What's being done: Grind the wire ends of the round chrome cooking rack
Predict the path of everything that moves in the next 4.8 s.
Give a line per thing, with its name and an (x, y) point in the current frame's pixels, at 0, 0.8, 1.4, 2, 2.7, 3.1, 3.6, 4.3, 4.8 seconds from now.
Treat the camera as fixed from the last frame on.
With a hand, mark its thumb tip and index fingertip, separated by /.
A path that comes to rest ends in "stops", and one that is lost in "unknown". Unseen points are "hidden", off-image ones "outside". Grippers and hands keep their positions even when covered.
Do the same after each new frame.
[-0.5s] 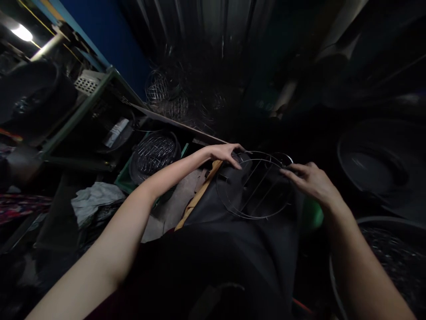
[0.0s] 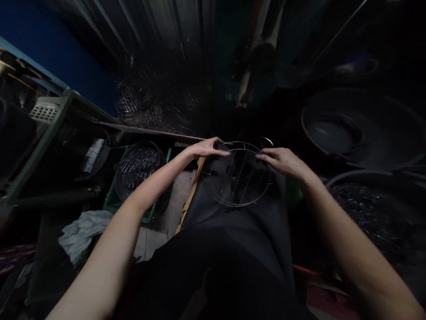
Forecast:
round chrome wire cooking rack: (238, 175) (240, 178) (241, 156) (247, 139) (250, 137) (252, 138) (254, 138) (254, 138) (250, 135)
left hand: (227, 155)/(225, 146) (238, 144)/(240, 145) (234, 117)/(236, 117) (235, 98)/(237, 99) (236, 96)/(238, 97) (236, 97)/(240, 95) (235, 97)/(239, 94) (235, 97)/(240, 93) (231, 91)/(232, 87)
right hand: (256, 156)/(256, 161) (251, 153)/(259, 162) (250, 122)/(262, 133) (252, 101)/(263, 111) (253, 100)/(264, 110) (253, 102)/(259, 109) (254, 101)/(260, 108) (254, 99)/(258, 107) (256, 96)/(264, 105)

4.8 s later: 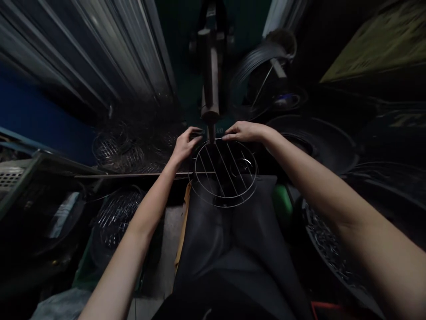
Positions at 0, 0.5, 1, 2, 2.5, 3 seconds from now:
round chrome wire cooking rack: (226, 171) (226, 170) (227, 171) (229, 205) (233, 206) (232, 207)
left hand: (201, 137)/(201, 134) (206, 162)/(187, 146) (201, 164)/(182, 146) (207, 200)/(187, 179) (208, 205)/(189, 180) (203, 208)/(183, 181)
right hand: (221, 140)/(230, 144) (230, 134)/(229, 134) (278, 189)/(274, 188) (260, 219)/(252, 215) (263, 225)/(261, 224) (265, 225)/(265, 222)

